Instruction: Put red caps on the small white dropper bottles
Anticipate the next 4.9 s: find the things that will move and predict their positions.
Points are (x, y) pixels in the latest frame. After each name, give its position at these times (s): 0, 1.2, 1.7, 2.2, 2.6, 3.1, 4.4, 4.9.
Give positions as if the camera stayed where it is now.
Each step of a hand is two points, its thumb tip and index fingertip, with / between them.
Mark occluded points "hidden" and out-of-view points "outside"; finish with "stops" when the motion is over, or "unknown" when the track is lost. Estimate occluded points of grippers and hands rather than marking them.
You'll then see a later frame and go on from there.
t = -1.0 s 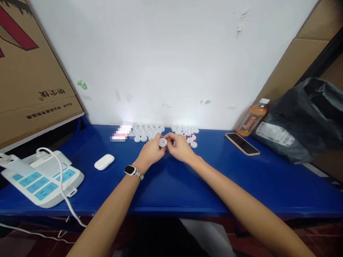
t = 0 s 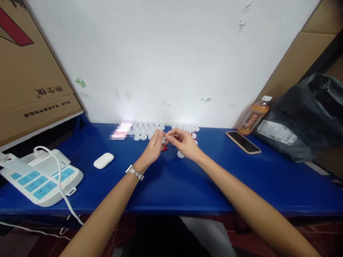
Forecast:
white plastic dropper top: (163, 136) (156, 140) (154, 144) (162, 143) (166, 145) (165, 143) (178, 146) hidden
white plastic dropper top: hidden hidden hidden hidden hidden (175, 127) (175, 128) (158, 137)
small red cap: hidden hidden (165, 146) (167, 138) (167, 139) (167, 135) (178, 142) hidden
left hand: (163, 131)/(164, 139) (161, 144)/(159, 144) (158, 147)/(156, 147) (169, 146)/(164, 144) (172, 149)/(169, 144) (172, 146)/(170, 138) (164, 141)/(164, 139) (160, 137)/(160, 141)
right hand: (167, 136)/(166, 137) (168, 149)/(168, 149) (167, 149)/(167, 149) (168, 136)/(170, 138) (167, 137)/(169, 139) (168, 135)/(172, 142) (178, 125)/(176, 127) (166, 142)/(164, 144)

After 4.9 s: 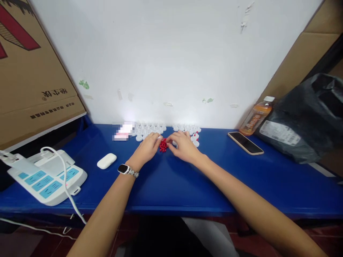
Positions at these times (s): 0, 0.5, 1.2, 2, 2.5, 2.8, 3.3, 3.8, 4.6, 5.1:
white plastic dropper top: (160, 138) (157, 140) (160, 140) (169, 143) (169, 144) (168, 144) (178, 149) (178, 148) hidden hidden
white plastic dropper top: hidden hidden hidden hidden hidden hidden (176, 128) (175, 129) (154, 140) (157, 141)
small red cap: hidden (166, 147) (169, 139) (168, 139) (169, 139) (169, 139) (176, 144) (178, 145) hidden hidden
left hand: (162, 138)/(162, 142) (161, 142)/(160, 141) (166, 142)/(164, 139) (172, 147)/(170, 144) (169, 145)/(173, 140) (172, 149)/(169, 134) (165, 149)/(169, 142) (165, 144)/(165, 146) (159, 141)/(157, 141) (162, 144)/(161, 144)
right hand: (168, 143)/(166, 144) (167, 151)/(167, 152) (170, 139)/(170, 141) (169, 138)/(171, 142) (168, 138)/(168, 143) (171, 140)/(172, 143) (175, 140)/(177, 141) (177, 125)/(175, 127) (166, 152)/(163, 151) (166, 149)/(168, 150)

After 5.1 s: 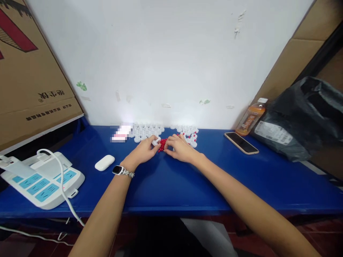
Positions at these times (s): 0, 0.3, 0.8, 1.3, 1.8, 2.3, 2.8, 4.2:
white plastic dropper top: (155, 142) (160, 143) (163, 143) (164, 145) (175, 149) stops
white plastic dropper top: hidden hidden hidden hidden hidden (176, 129) (156, 138) (162, 143)
small red cap: (165, 148) (167, 138) (166, 137) (166, 141) (176, 146) (176, 146) hidden hidden
left hand: (161, 145)/(160, 144) (166, 145)/(166, 145) (169, 145)/(167, 145) (164, 150)/(166, 145) (160, 150)/(164, 145) (162, 146)/(164, 143) (160, 140)/(158, 137) (168, 145)/(167, 142)
right hand: (165, 150)/(167, 151) (167, 137)/(169, 139) (167, 136)/(168, 141) (166, 142)/(168, 144) (174, 132)/(176, 134) (178, 125)/(176, 127) (165, 139)/(164, 142) (166, 135)/(167, 137)

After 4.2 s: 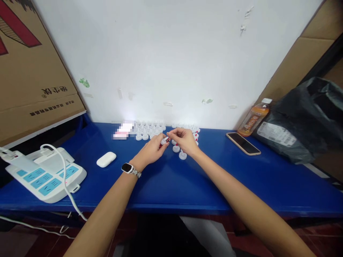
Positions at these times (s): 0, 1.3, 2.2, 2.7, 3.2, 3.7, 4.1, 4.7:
white plastic dropper top: (163, 141) (165, 140) (177, 148) (178, 147) hidden hidden hidden hidden
white plastic dropper top: hidden hidden hidden (183, 131) (162, 137) (159, 138) (159, 139) (165, 141)
small red cap: (168, 136) (168, 134) (176, 143) (179, 143) hidden hidden hidden hidden
small red cap: hidden hidden hidden hidden hidden (166, 144) (167, 139) (167, 136)
left hand: (169, 143)/(168, 141) (169, 142)/(167, 143) (168, 137)/(165, 144) (171, 141)/(168, 146) (165, 140)/(167, 138) (161, 141)/(162, 138) (162, 141)/(163, 140) (170, 144)/(171, 141)
right hand: (167, 134)/(168, 136) (168, 133)/(170, 142) (174, 143)/(175, 144) (186, 128)/(184, 128) (164, 134)/(163, 136) (167, 145)/(168, 147) (168, 139)/(168, 140) (167, 134)/(170, 138)

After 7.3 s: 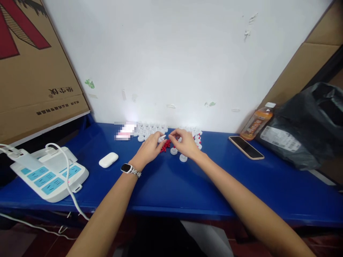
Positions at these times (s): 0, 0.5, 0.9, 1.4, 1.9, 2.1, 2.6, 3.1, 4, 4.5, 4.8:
white plastic dropper top: (161, 138) (161, 141) (161, 140) (166, 142) (163, 138) (166, 141) (174, 151) (175, 150) hidden hidden hidden
white plastic dropper top: hidden hidden hidden hidden hidden hidden hidden (182, 128) (159, 138) (161, 140) (161, 140)
small red cap: hidden (168, 144) (168, 140) (170, 138) (167, 134) (169, 140) (175, 146) (176, 146) hidden hidden hidden
left hand: (166, 140)/(165, 137) (166, 142)/(164, 140) (167, 142)/(165, 140) (172, 144)/(171, 143) (169, 139)/(169, 134) (173, 145)/(172, 137) (166, 135)/(167, 140) (169, 138)/(169, 141) (163, 139)/(162, 140) (165, 142)/(164, 142) (166, 142)/(164, 142)
right hand: (169, 137)/(169, 139) (169, 145)/(171, 147) (169, 140)/(169, 141) (171, 137)/(171, 138) (169, 136)/(168, 137) (171, 136)/(173, 138) (175, 148)/(174, 149) (182, 125)/(182, 125) (165, 149)/(168, 148) stops

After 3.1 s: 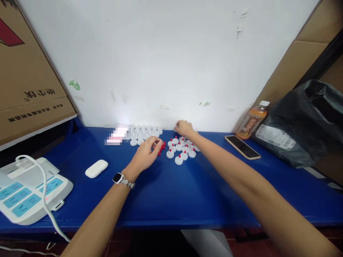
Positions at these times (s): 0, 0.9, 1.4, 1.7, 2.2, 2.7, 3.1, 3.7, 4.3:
white plastic dropper top: (177, 130) (152, 142) (155, 144) (155, 144) (155, 143) (163, 146) (162, 145) (160, 146) hidden
small red cap: hidden hidden hidden hidden (162, 150) (166, 141) (167, 140) (161, 140) (161, 148)
left hand: (163, 142)/(163, 145) (157, 143)/(156, 144) (159, 146)/(158, 146) (160, 146)/(158, 146) (160, 146)/(158, 146) (168, 149)/(167, 148) (167, 147)/(166, 146) (164, 147)/(163, 147) (156, 141)/(158, 143)
right hand: (177, 127)/(177, 126) (159, 154)/(163, 153) (161, 153)/(164, 154) (161, 154)/(163, 152) (163, 150)/(165, 152) (166, 139)/(167, 141) (168, 138)/(169, 142) (164, 140)/(166, 148) (162, 150)/(164, 154)

